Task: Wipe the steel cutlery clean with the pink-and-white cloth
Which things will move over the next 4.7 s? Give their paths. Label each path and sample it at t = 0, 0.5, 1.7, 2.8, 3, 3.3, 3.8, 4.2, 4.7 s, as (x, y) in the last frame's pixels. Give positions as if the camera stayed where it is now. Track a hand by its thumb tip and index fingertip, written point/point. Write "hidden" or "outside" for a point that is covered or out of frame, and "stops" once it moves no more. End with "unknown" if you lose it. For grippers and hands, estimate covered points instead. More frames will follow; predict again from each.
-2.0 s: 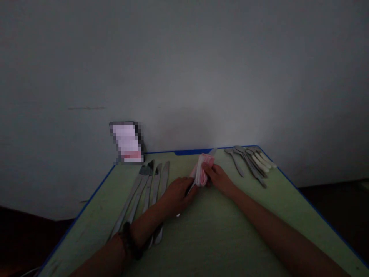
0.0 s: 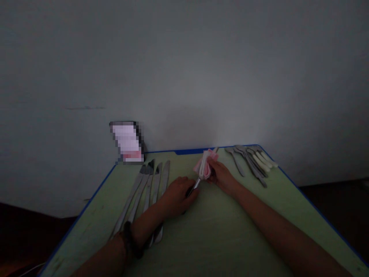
steel table knife: (198, 181) (199, 180) (199, 180) (201, 177) (201, 177) (201, 177) (201, 176) (201, 176) (200, 171)
pink-and-white cloth: (205, 164) (205, 163) (206, 163) (209, 159) (209, 160) (209, 160) (209, 160) (208, 161) (211, 157)
right hand: (209, 158)/(208, 169) (210, 157)/(208, 168) (210, 157)/(209, 168) (217, 152)/(211, 160) (215, 153)/(210, 160) (216, 153)/(210, 161) (214, 153)/(209, 161) (215, 154)/(210, 161) (218, 156)/(216, 157)

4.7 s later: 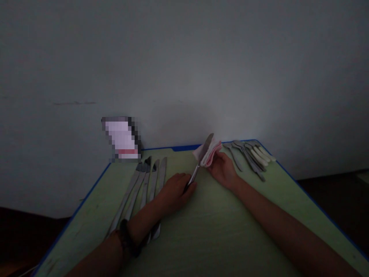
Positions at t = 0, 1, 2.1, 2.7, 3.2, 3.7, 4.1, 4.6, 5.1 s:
steel table knife: (197, 167) (203, 171) (199, 167) (199, 165) (206, 168) stops
pink-and-white cloth: (208, 153) (215, 152) (209, 153) (204, 158) (219, 153) (215, 153) stops
left hand: (196, 184)/(191, 190) (197, 190)/(192, 194) (194, 181)/(194, 168) (194, 182)/(199, 167) (197, 186)/(204, 172) (197, 186)/(202, 173) stops
right hand: (215, 152)/(213, 153) (219, 147)/(215, 147) (216, 149)/(211, 149) (207, 155)/(203, 157) (223, 146)/(220, 145) (221, 146)/(216, 145) (219, 146)/(214, 147) stops

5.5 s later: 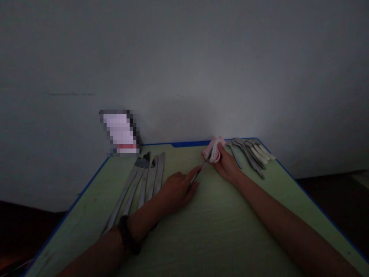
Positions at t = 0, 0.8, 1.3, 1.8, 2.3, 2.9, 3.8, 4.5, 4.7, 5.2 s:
left hand: (198, 184)/(201, 168) (198, 184)/(201, 168) (197, 184)/(201, 167) (197, 184)/(201, 168) (197, 184)/(201, 167) (197, 183)/(201, 167) (197, 182)/(200, 168) (197, 182)/(199, 174) (197, 182)/(199, 174) (199, 184)/(198, 181)

